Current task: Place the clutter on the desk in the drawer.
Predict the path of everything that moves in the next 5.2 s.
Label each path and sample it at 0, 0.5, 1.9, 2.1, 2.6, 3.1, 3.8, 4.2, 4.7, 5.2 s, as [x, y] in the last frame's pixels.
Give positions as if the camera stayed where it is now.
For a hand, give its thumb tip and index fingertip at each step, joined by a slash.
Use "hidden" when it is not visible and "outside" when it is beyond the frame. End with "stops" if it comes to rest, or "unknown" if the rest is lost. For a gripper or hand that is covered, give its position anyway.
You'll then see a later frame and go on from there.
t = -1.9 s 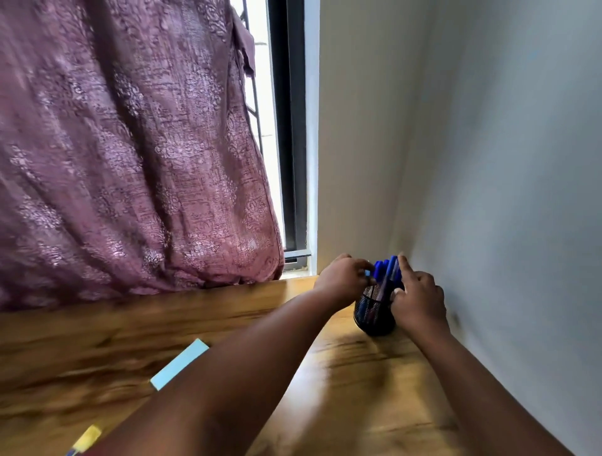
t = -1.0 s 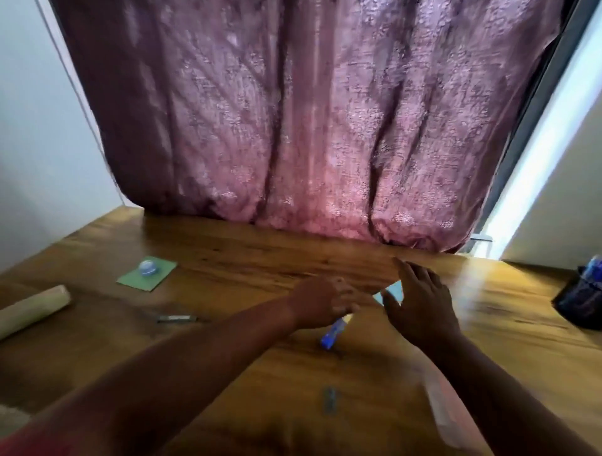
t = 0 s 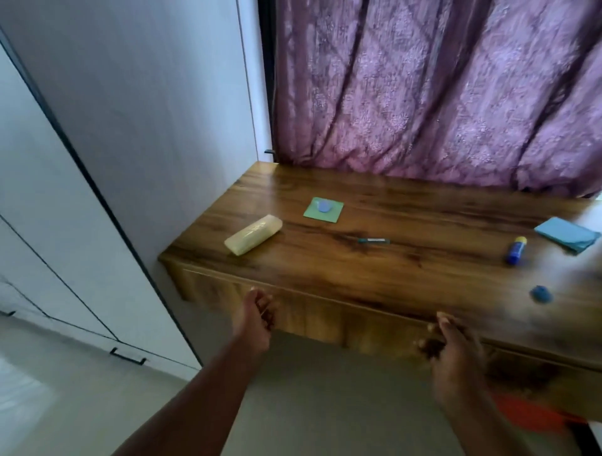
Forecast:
wooden desk drawer: [343, 324] [323, 318] [306, 360] [308, 362] [352, 390] stops
translucent yellow pencil case: [253, 234] [253, 234] [253, 234] [253, 234] [253, 234] [262, 235] [253, 236] [190, 309] [200, 333] [196, 334]
small round blue container: [324, 206] [324, 206] [324, 206] [324, 206] [324, 206] [324, 206] [276, 246] [230, 284] [195, 370] [200, 367]
left hand: [260, 289]/[263, 297] [225, 298]/[256, 304] [241, 407]/[242, 408] [239, 411]/[236, 416] [243, 308]/[246, 307] [272, 225]/[276, 207] [254, 239]/[263, 218] [206, 302]/[218, 265] [207, 358]/[218, 312] [221, 317]/[225, 296]
right hand: [439, 320]/[437, 318] [386, 354]/[364, 345] [316, 420]/[331, 430] [310, 420]/[320, 421] [314, 381]/[318, 386] [312, 222]/[313, 214] [318, 212]/[326, 199] [219, 303]/[229, 279] [187, 377]/[195, 364] [223, 323]/[238, 326]

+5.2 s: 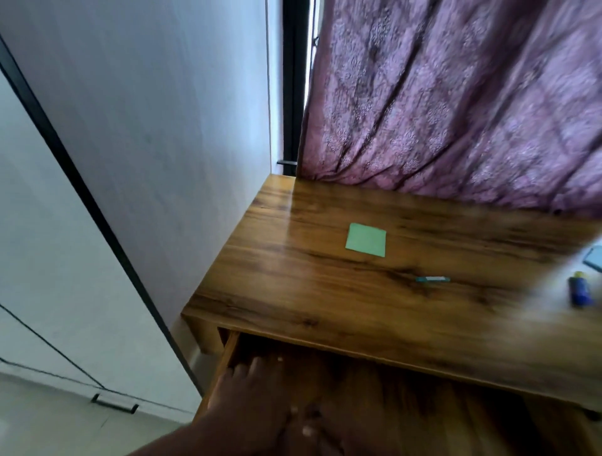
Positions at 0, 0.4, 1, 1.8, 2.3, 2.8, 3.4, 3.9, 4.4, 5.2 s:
green sticky note pad: [366, 240] [367, 238] [367, 261] [345, 449] outside hidden hidden hidden outside outside
slim green pencil lead case: [433, 279] [433, 279] [423, 307] outside outside outside hidden hidden outside outside
blue glue stick with yellow cap: [579, 290] [579, 290] [579, 290] [579, 290] [579, 290] [579, 290] [579, 290] [588, 285] [557, 355] outside
left hand: [296, 404]/[283, 362] [404, 273]/[386, 238] [404, 312]/[390, 271] outside outside unknown
right hand: [305, 416]/[302, 399] [410, 290]/[436, 267] [412, 333]/[426, 292] outside outside outside outside outside outside outside

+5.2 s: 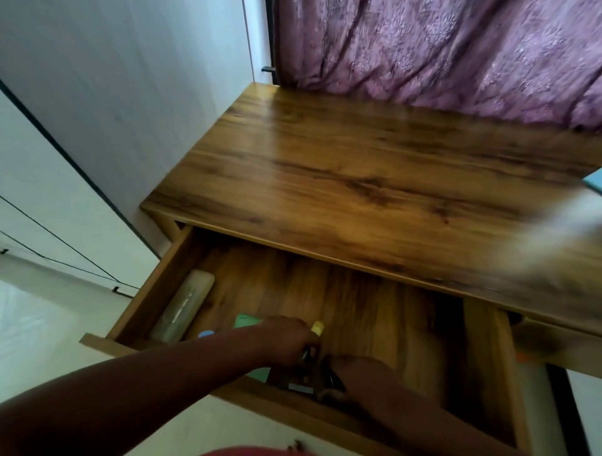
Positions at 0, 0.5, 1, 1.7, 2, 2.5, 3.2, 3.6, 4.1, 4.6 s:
small teal sharpener: [329, 376] [344, 389] hidden hidden hidden hidden [354, 411] stops
blue sticky note pad: [594, 181] [594, 181] [594, 181] outside outside [567, 255] [484, 278] [360, 348] [351, 358] [357, 346]
clear box with pink lid: outside outside outside outside outside outside [563, 292] [433, 369] [429, 385] [428, 391]
left hand: [308, 362]/[314, 351] [313, 356]/[323, 349] [542, 243]/[531, 232] outside outside [592, 321]/[586, 256] [471, 294]/[468, 282] [347, 366]/[358, 349] [343, 371]/[347, 359] [352, 349]/[363, 315]
right hand: [320, 390]/[325, 367] [342, 371]/[341, 370] outside outside outside outside [534, 299]/[561, 268] [412, 386]/[422, 340] [394, 408]/[416, 340] [386, 407]/[416, 346]

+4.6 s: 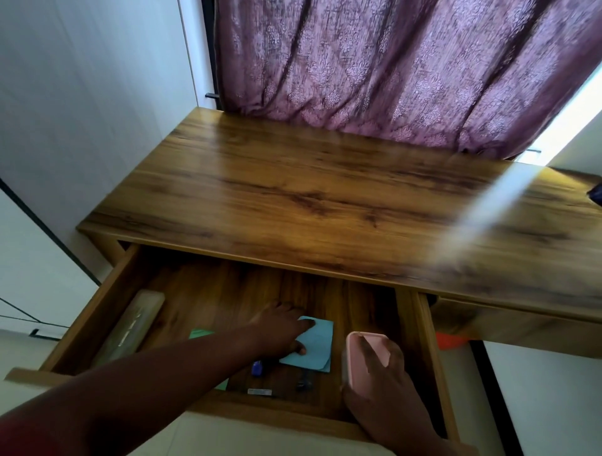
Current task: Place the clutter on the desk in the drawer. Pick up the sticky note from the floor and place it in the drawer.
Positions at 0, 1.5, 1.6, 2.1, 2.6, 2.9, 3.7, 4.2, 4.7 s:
wooden desk drawer: [254, 334] [267, 339] [272, 332] [283, 308] [277, 283] [275, 281] [330, 297] stops
clear box with pink lid: [369, 365] [410, 373] [410, 373] [410, 373] hidden hidden hidden hidden hidden
left hand: [305, 347]/[313, 315] [237, 414]/[236, 344] [240, 400]/[237, 334] [261, 315]/[242, 257] [270, 270]/[263, 239] [267, 270]/[264, 240] [432, 451]/[445, 406] outside unknown
right hand: [337, 388]/[358, 331] [320, 428]/[340, 344] [320, 414]/[342, 343] [326, 328]/[352, 279] [336, 285]/[356, 260] [338, 285]/[357, 258] outside outside unknown

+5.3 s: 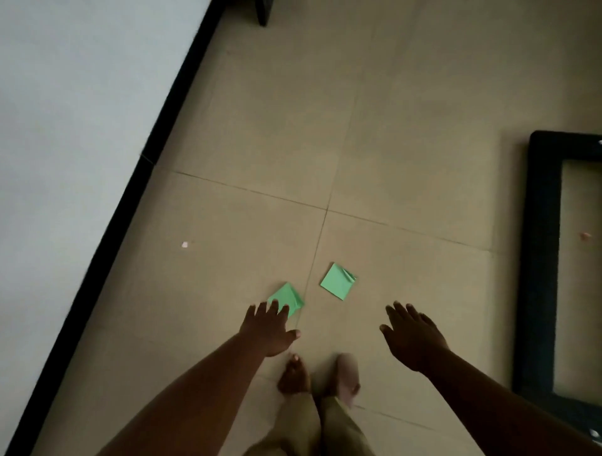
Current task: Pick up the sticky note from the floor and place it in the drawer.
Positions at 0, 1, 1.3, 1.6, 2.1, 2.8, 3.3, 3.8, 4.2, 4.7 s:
green sticky note pad: [286, 300] [291, 299] [293, 305] [296, 307] [258, 348] outside hidden hidden hidden hidden
green sticky note pad: [338, 281] [335, 281] [337, 285] [332, 287] [299, 321] outside hidden hidden hidden hidden
left hand: [298, 329]/[285, 300] [288, 314]/[283, 296] [292, 312]/[279, 285] [292, 311]/[286, 301] [243, 356]/[248, 334] outside unknown
right hand: [383, 324]/[388, 303] [338, 291]/[346, 262] [341, 287]/[351, 273] [342, 292]/[341, 288] [308, 315]/[298, 304] outside unknown

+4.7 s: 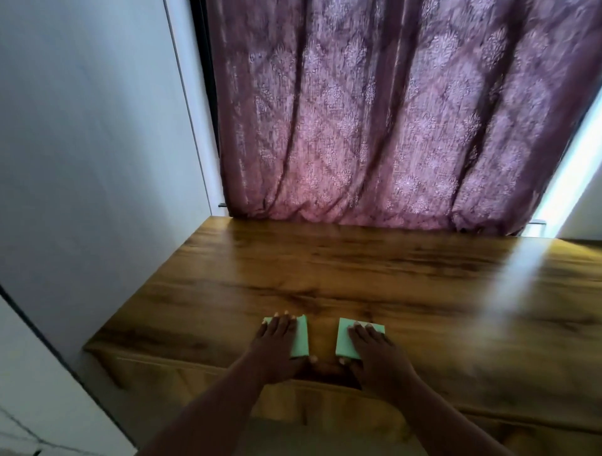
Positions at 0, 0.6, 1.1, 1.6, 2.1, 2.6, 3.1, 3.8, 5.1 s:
wooden desk drawer: [282, 400] [282, 400] [283, 403] [287, 412] [255, 455] outside outside outside outside
green sticky note pad: [290, 336] [285, 337] [285, 337] [285, 337] [285, 337] [285, 337] [285, 337] [258, 407] [194, 419]
green sticky note pad: [359, 339] [361, 343] [361, 343] [361, 343] [361, 343] [361, 343] [361, 343] [325, 399] [263, 421]
left hand: [320, 357]/[294, 314] [226, 341]/[239, 344] [174, 397]/[224, 396] [180, 405]/[223, 415] outside/[221, 450] unknown
right hand: [339, 358]/[350, 322] [371, 361]/[374, 361] [393, 420]/[359, 423] [402, 451]/[363, 445] outside unknown

